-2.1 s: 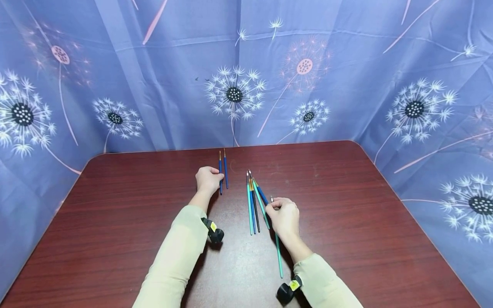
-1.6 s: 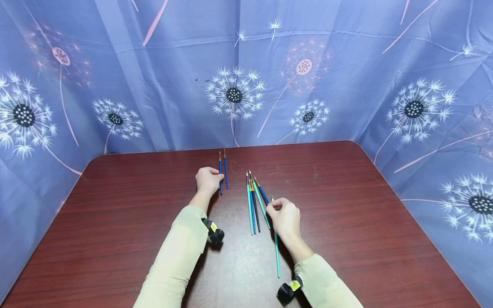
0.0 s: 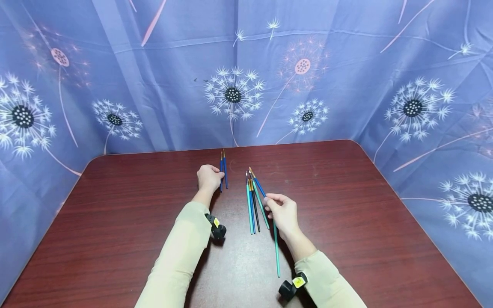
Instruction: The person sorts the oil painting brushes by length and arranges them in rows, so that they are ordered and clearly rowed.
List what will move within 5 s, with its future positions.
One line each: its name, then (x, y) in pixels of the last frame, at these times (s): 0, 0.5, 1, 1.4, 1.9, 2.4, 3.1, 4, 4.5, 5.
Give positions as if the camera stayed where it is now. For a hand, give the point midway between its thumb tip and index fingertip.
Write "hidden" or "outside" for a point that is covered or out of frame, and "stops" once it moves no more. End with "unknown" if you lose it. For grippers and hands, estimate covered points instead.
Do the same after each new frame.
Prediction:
short blue paintbrush: (259, 186) (259, 184) (259, 184) (258, 183) (259, 179) (256, 174) (253, 168) (249, 167) (247, 166) (244, 166)
right hand: (268, 198) (267, 197) (266, 196) (264, 194) (264, 189) (260, 181) (256, 177) (252, 174) (249, 172) (247, 172)

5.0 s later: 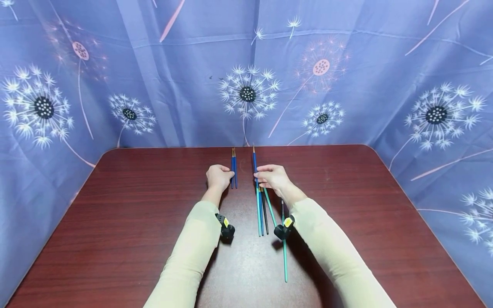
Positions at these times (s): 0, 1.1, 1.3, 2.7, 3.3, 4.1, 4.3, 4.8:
short blue paintbrush: (255, 166) (247, 167) (245, 166) (241, 167) stops
right hand: (258, 172) (250, 171) (248, 171) (242, 173) (241, 173) (248, 171) (250, 172) (259, 175)

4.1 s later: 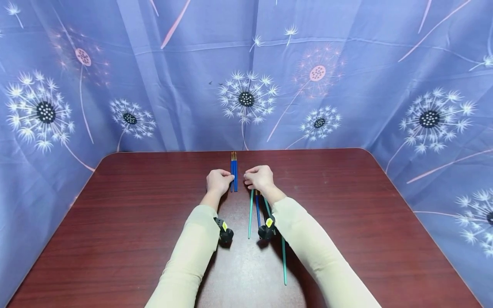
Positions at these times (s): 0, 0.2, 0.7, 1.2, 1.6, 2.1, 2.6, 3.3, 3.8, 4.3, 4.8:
left hand: (235, 175) (236, 175) (236, 175) (237, 176) (238, 177) (239, 178) (240, 179) (250, 187) (257, 199) stops
right hand: (247, 175) (249, 175) (258, 178) (264, 184) (267, 188) (269, 191) (269, 194) (271, 195) (270, 200) (268, 204) (269, 206)

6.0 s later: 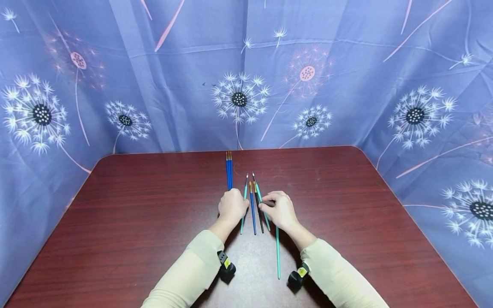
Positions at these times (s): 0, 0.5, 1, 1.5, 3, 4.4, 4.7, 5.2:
long mint green paintbrush: (244, 204) (244, 204) (243, 204) (244, 206) (248, 226) (260, 247) (262, 249) (265, 251)
left hand: (247, 204) (247, 202) (247, 203) (249, 204) (250, 225) (262, 248) (262, 250) (267, 251)

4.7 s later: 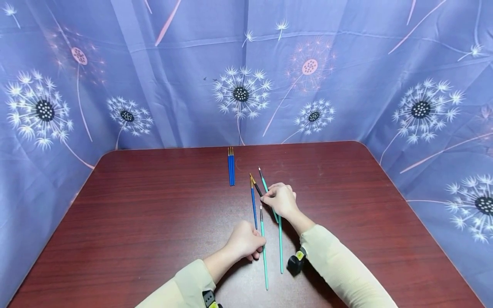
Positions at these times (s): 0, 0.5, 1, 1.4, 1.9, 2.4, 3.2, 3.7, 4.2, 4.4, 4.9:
long mint green paintbrush: (263, 245) (267, 246) (269, 247) (268, 247) (270, 248) (272, 248) (274, 249) stops
black paintbrush: (263, 198) (262, 197) (262, 196) (262, 196) (262, 195) (263, 192) (264, 186) (265, 183) (263, 181) stops
left hand: (263, 245) (268, 247) (270, 247) (270, 247) (272, 248) (273, 248) (276, 249) stops
right hand: (265, 199) (265, 199) (263, 197) (264, 197) (265, 194) (269, 192) (268, 186) (267, 183) stops

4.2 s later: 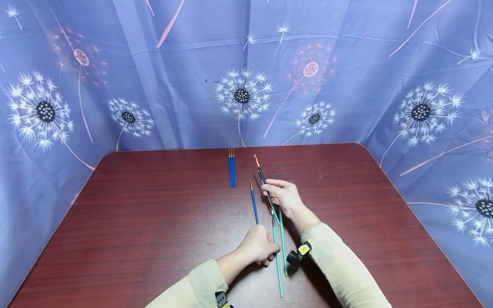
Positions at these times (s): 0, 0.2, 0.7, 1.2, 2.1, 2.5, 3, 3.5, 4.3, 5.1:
black paintbrush: (264, 182) (264, 182) (263, 181) (261, 179) (260, 177) (257, 174) (251, 171) (250, 168) (241, 168) (238, 170)
right hand: (267, 183) (266, 183) (265, 182) (263, 181) (262, 178) (260, 176) (255, 173) (253, 169) (244, 170) (242, 172)

